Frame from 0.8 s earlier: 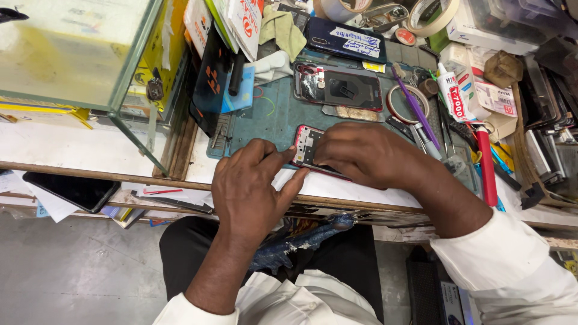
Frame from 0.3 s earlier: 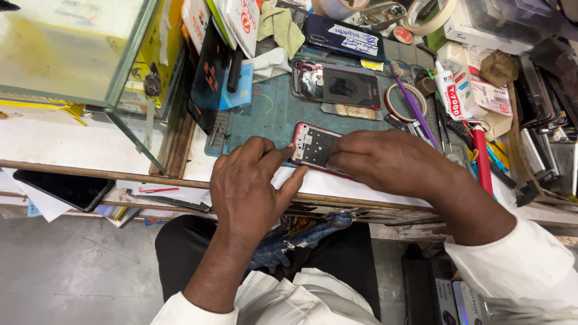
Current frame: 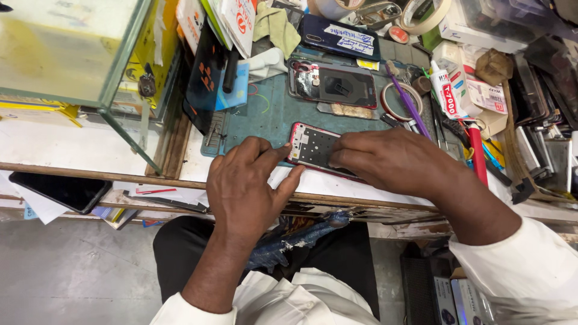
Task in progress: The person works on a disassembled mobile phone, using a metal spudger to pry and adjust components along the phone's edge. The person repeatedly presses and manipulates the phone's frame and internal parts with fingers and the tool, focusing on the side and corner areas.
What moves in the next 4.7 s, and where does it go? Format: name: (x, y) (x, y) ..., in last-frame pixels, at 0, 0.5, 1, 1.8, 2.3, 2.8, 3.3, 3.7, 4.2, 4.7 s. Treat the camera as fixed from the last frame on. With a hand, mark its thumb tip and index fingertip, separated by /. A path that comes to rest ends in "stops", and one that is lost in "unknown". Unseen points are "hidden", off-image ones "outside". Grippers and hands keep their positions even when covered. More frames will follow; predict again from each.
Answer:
red-edged phone frame: (330, 153) (337, 154) (337, 154) (330, 167) (331, 153) (326, 140) (324, 142) (322, 140) (323, 141) (326, 148)
left hand: (301, 170)/(286, 150) (327, 206)/(312, 175) (308, 231)/(301, 229) (283, 247)/(271, 235) (312, 215)/(307, 163) (311, 196)/(304, 158) (310, 197)/(304, 161) (309, 197)/(303, 162) (309, 195)/(303, 162) (308, 200)/(302, 163)
right hand: (355, 170)/(339, 160) (342, 200)/(339, 193) (351, 191)/(345, 183) (319, 147)/(311, 135) (300, 145)/(300, 140) (295, 145)/(293, 141) (293, 148)/(292, 141) (293, 149)/(294, 139) (295, 155)/(291, 145) (300, 141)/(294, 135)

